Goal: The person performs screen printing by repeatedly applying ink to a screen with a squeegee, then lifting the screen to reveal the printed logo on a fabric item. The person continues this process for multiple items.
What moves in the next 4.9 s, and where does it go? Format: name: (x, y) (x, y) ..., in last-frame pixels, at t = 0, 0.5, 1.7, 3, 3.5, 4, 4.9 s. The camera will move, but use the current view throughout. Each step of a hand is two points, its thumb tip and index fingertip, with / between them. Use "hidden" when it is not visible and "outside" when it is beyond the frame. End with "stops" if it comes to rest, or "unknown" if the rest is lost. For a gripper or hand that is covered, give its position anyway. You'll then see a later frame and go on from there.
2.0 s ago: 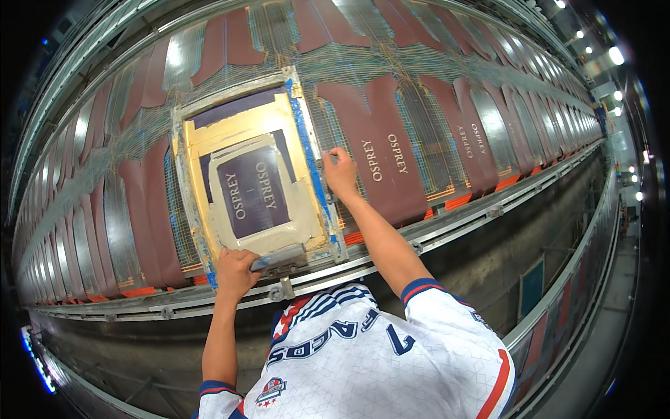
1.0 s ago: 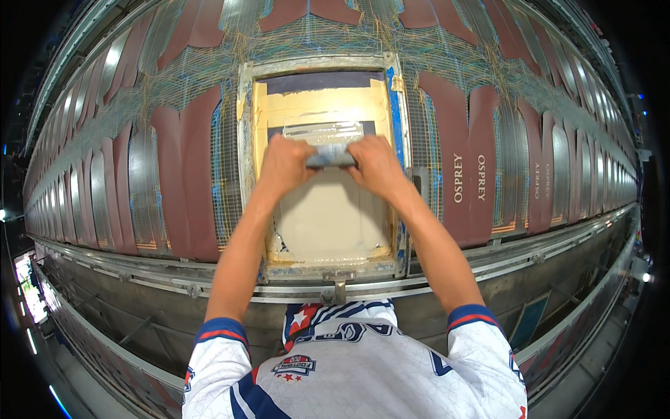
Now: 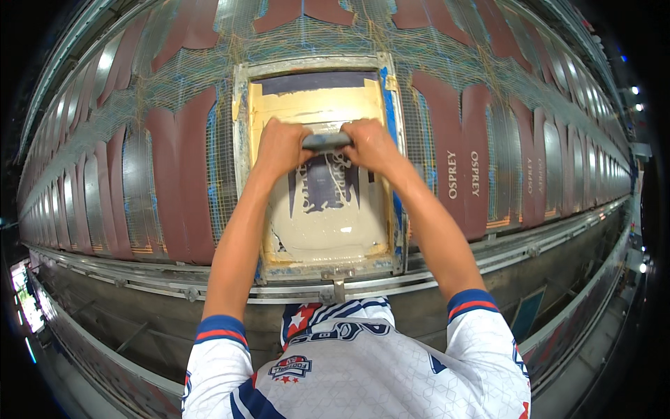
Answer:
metal screen printing frame: (320, 168) (335, 170) (307, 172) (303, 168) (303, 168) (306, 177) (307, 170)
blue-grey squeegee: (326, 140) (328, 227) (314, 251) (314, 175) (311, 138) (314, 226) (304, 144)
left hand: (312, 156)/(308, 146) (309, 240)/(311, 226) (296, 257)/(296, 245) (299, 187)/(295, 175) (300, 154)/(295, 140) (299, 234)/(299, 221) (294, 160)/(289, 144)
right hand: (343, 153)/(348, 144) (401, 164)/(414, 155) (387, 156)/(392, 160) (332, 182)/(333, 170) (328, 149)/(332, 139) (372, 176)/(384, 166) (388, 161)/(393, 165)

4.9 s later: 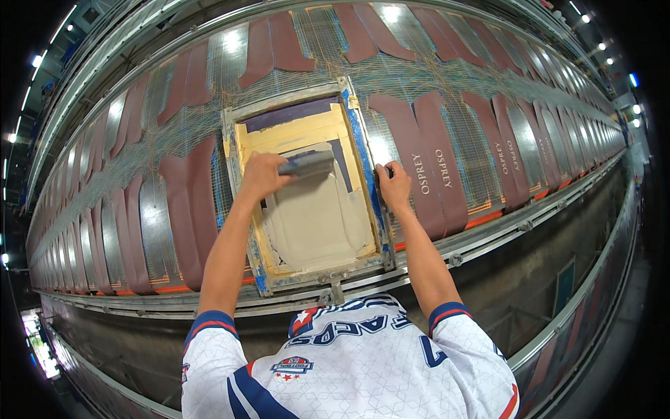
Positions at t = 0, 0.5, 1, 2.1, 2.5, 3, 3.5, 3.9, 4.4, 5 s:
metal screen printing frame: (309, 191) (308, 190) (273, 195) stops
blue-grey squeegee: (299, 166) (324, 256) (279, 256) (296, 237) (259, 243) (246, 246) (246, 238) (239, 201) (267, 200) (264, 168)
left hand: (293, 181)/(287, 168) (306, 267)/(308, 256) (266, 266)/(266, 256) (286, 228)/(297, 230) (250, 240)/(259, 237) (250, 260)/(241, 264) (254, 249)/(243, 250) (245, 216)/(235, 219) (263, 215)/(256, 212) (256, 176)/(254, 171)
right hand: (378, 165)/(385, 168) (379, 160)/(384, 163) (328, 176)/(331, 176) (459, 278)/(464, 278) (457, 249)/(468, 260) (461, 243)/(472, 259) (462, 240)/(475, 255) (464, 237)/(475, 251) (462, 227)/(476, 232) (275, 170)/(278, 163)

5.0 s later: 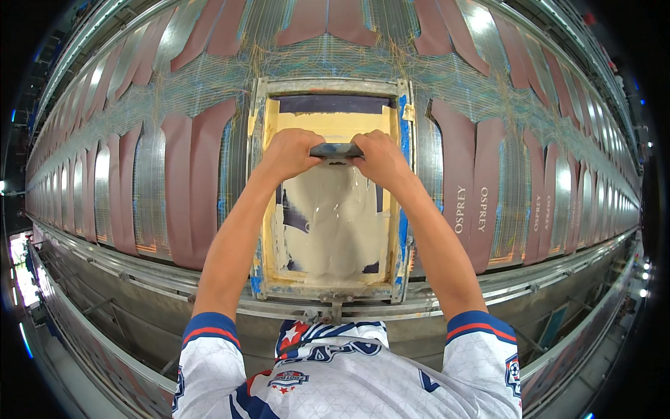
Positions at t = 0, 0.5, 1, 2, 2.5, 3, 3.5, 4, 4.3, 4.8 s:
metal screen printing frame: (332, 191) (332, 191) (332, 191) (339, 194) (262, 190) (230, 191) (224, 188) stops
blue-grey squeegee: (336, 152) (338, 260) (336, 147) (341, 257) (259, 251) (227, 265) (217, 161) (223, 236) (222, 209) (224, 157)
left hand: (321, 159)/(319, 152) (319, 267)/(325, 255) (317, 159)/(320, 148) (317, 262)/(321, 250) (242, 255)/(240, 246) (212, 270)/(209, 261) (209, 169)/(202, 162) (211, 241)/(209, 233) (210, 215)/(206, 206) (212, 167)/(208, 158)
right hand: (352, 159)/(359, 151) (355, 267)/(354, 257) (353, 157)/(359, 151) (431, 189)/(433, 193) (355, 183)/(359, 185) (310, 181)/(318, 187) (227, 168)/(240, 153) (241, 243)/(235, 233) (239, 216)/(236, 204) (239, 164)/(244, 157)

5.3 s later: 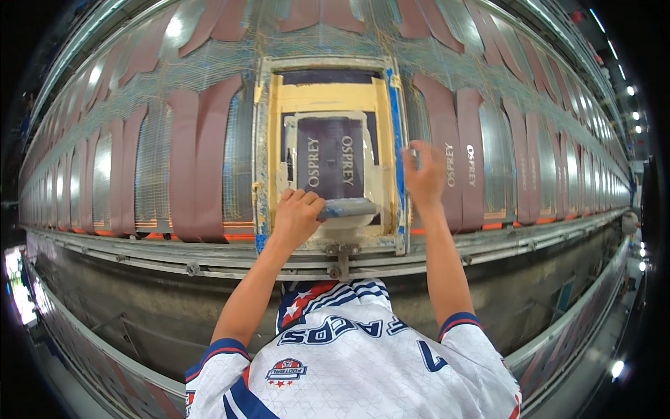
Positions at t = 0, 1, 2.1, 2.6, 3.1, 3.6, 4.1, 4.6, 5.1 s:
metal screen printing frame: (331, 157) (262, 154) (248, 157) (248, 157) (248, 157) (245, 163) (223, 159) (165, 161) (165, 160)
blue-grey squeegee: (341, 209) (250, 214) (255, 145) (257, 154) (258, 135) (258, 212) (227, 211) (161, 221) (169, 151)
left hand: (319, 217)/(321, 206) (236, 223)/(233, 214) (243, 153)/(241, 142) (244, 161)/(239, 153) (246, 145)/(240, 137) (240, 218)/(241, 210) (211, 217)/(210, 209) (154, 226)/(151, 219) (162, 160)/(160, 152)
right hand: (403, 154)/(413, 146) (329, 149)/(333, 154) (271, 155)/(275, 144) (273, 160)/(276, 151) (273, 142)/(276, 135) (318, 151)/(336, 143) (301, 149)/(307, 151) (211, 153)/(219, 156) (193, 142)/(204, 139)

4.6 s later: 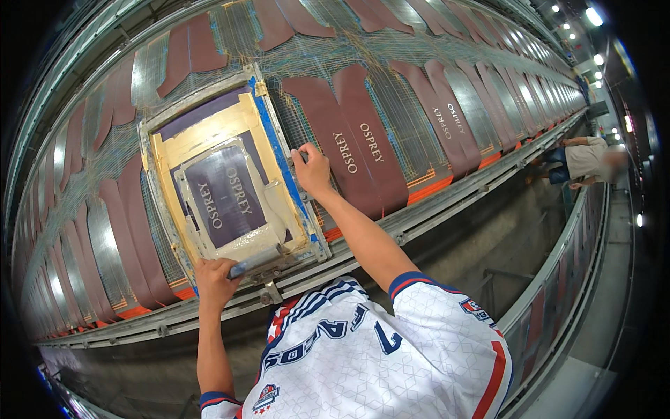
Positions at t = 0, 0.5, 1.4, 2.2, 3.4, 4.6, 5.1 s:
blue-grey squeegee: (251, 263) (221, 173) (248, 223) (248, 218) (258, 257) (238, 201) (224, 157)
left hand: (240, 275)/(236, 266) (214, 189)/(206, 180) (235, 235)/(231, 229) (235, 230)/(231, 225) (245, 273)/(242, 260) (229, 215)/(223, 206) (216, 172)/(207, 165)
right hand: (293, 152)/(300, 154) (272, 143)/(279, 137) (269, 223)/(262, 212) (267, 220)/(261, 206) (298, 151)/(304, 154) (255, 204)/(251, 192) (240, 159)/(240, 147)

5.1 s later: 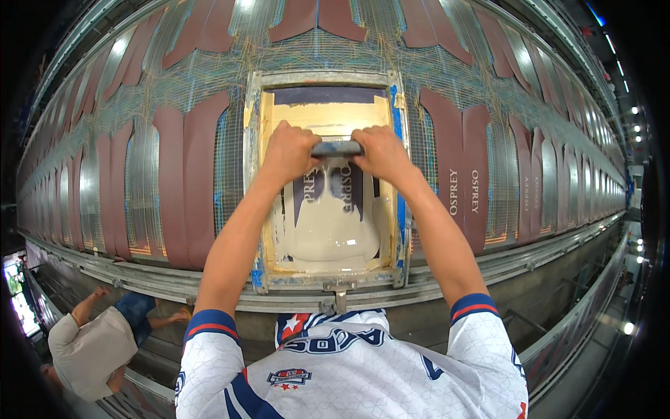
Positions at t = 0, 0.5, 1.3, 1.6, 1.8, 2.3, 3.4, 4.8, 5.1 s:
metal screen printing frame: (328, 180) (328, 180) (329, 189) (317, 183) (329, 177) (308, 181) (305, 183) (299, 187) (207, 184)
blue-grey squeegee: (336, 149) (332, 179) (343, 248) (317, 243) (323, 255) (308, 218) (314, 188) (310, 246) (206, 240)
left hand: (320, 160)/(313, 149) (317, 191)/(314, 179) (318, 258)/(322, 245) (301, 251)/(303, 242) (308, 263)/(312, 254) (295, 227)/(292, 216) (299, 198)/(295, 187) (286, 254)/(290, 242) (198, 247)/(194, 239)
right hand: (353, 157)/(358, 145) (352, 187)/(354, 176) (421, 167)/(422, 176) (392, 175)/(392, 178) (396, 172)/(396, 178) (380, 172)/(387, 172) (330, 197)/(334, 185) (388, 168)/(392, 177) (282, 171)/(287, 172)

